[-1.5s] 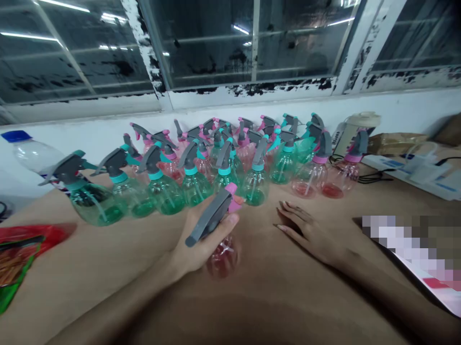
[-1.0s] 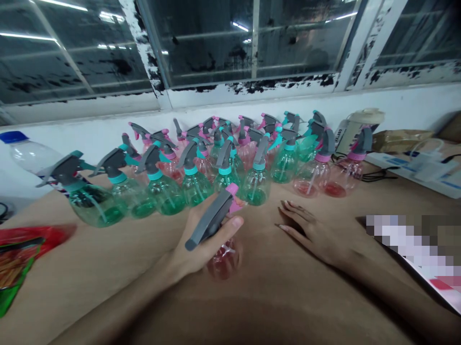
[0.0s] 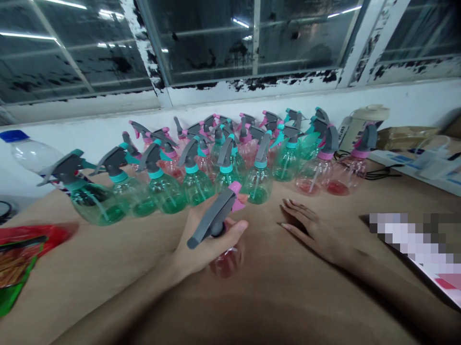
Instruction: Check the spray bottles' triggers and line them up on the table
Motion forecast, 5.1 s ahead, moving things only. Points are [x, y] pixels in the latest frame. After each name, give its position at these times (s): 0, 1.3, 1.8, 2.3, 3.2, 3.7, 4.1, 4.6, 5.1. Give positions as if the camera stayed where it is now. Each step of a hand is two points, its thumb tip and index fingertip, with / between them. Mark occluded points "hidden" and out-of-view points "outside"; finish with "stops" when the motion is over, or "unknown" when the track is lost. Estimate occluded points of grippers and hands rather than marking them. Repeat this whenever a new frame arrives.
pink spray bottle with grey head: [224, 241] hidden [221, 252] [221, 255] [285, 215] [295, 183] [291, 179] stops
pink spray bottle with grey head: [317, 169] [317, 169] [317, 169] [317, 169] [317, 169] [317, 169] [317, 169] [317, 169] [325, 174]
right hand: [286, 227]/[283, 205] [286, 227]/[283, 205] [286, 227]/[282, 205] [271, 260]/[264, 231] [275, 233]/[286, 198] [286, 190]/[302, 167] [281, 188]/[304, 160] [320, 166]/[332, 159] [319, 173]/[328, 165]

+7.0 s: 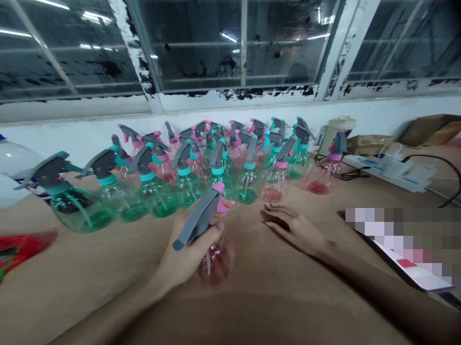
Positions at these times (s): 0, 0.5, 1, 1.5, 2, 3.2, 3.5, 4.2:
right hand: [271, 225]/[263, 212] [271, 227]/[264, 214] [274, 226]/[267, 217] stops

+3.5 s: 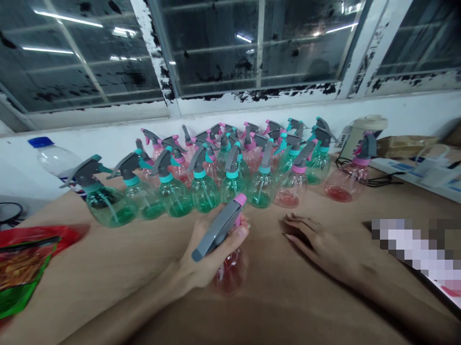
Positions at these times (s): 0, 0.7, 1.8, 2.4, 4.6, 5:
pink spray bottle with grey head: [228, 257] [230, 255] hidden [225, 252] [325, 178] [325, 178]
pink spray bottle with grey head: [349, 175] [349, 175] [349, 175] [349, 175] hidden [421, 184]
right hand: [292, 236]/[285, 223] [292, 237]/[286, 223] [279, 254]/[274, 227] [214, 275]/[225, 238] unknown

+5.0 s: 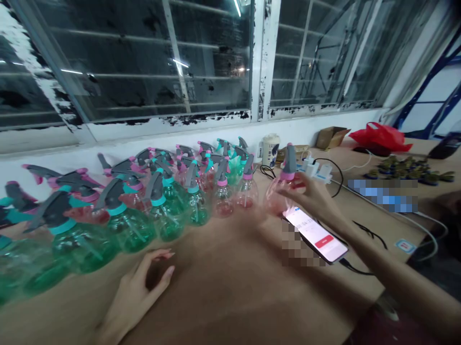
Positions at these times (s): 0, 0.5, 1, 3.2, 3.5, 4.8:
pink spray bottle with grey head: [282, 190] [168, 305] [116, 340] [114, 320] [115, 322] [123, 319]
left hand: [169, 268]/[168, 256] [146, 313]/[148, 264] [145, 296]/[144, 258] [153, 278]/[153, 292] [153, 274]/[157, 281] [161, 273]/[162, 259]
right hand: [277, 191]/[282, 182] [156, 333]/[183, 282] outside/[154, 299] [201, 270]/[201, 268] [202, 269]/[202, 266] [202, 269]/[203, 258]

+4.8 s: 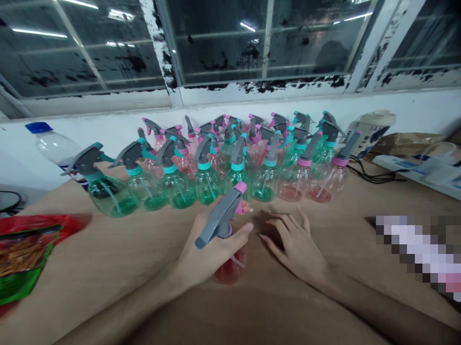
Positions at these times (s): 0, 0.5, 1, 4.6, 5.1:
pink spray bottle with grey head: [228, 248] [227, 248] [227, 248] [364, 177] [364, 177]
green spray bottle with grey head: [107, 189] [107, 189] [107, 189] [107, 189] [154, 208]

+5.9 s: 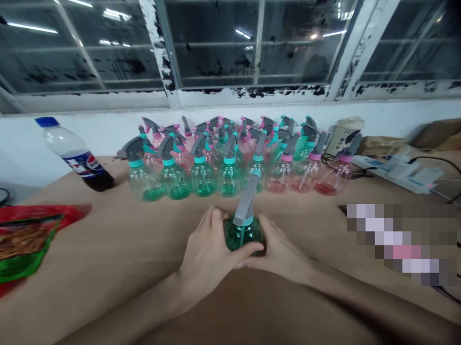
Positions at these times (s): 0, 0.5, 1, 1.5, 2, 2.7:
left hand: [260, 242]/[230, 224] [266, 212]/[259, 183] [245, 206]/[251, 185] [248, 202]/[253, 189] [251, 200]/[251, 196] [250, 199]/[251, 191]
right hand: [240, 264]/[243, 218] [235, 265]/[235, 216] [261, 247]/[255, 206] [262, 236]/[258, 207] stops

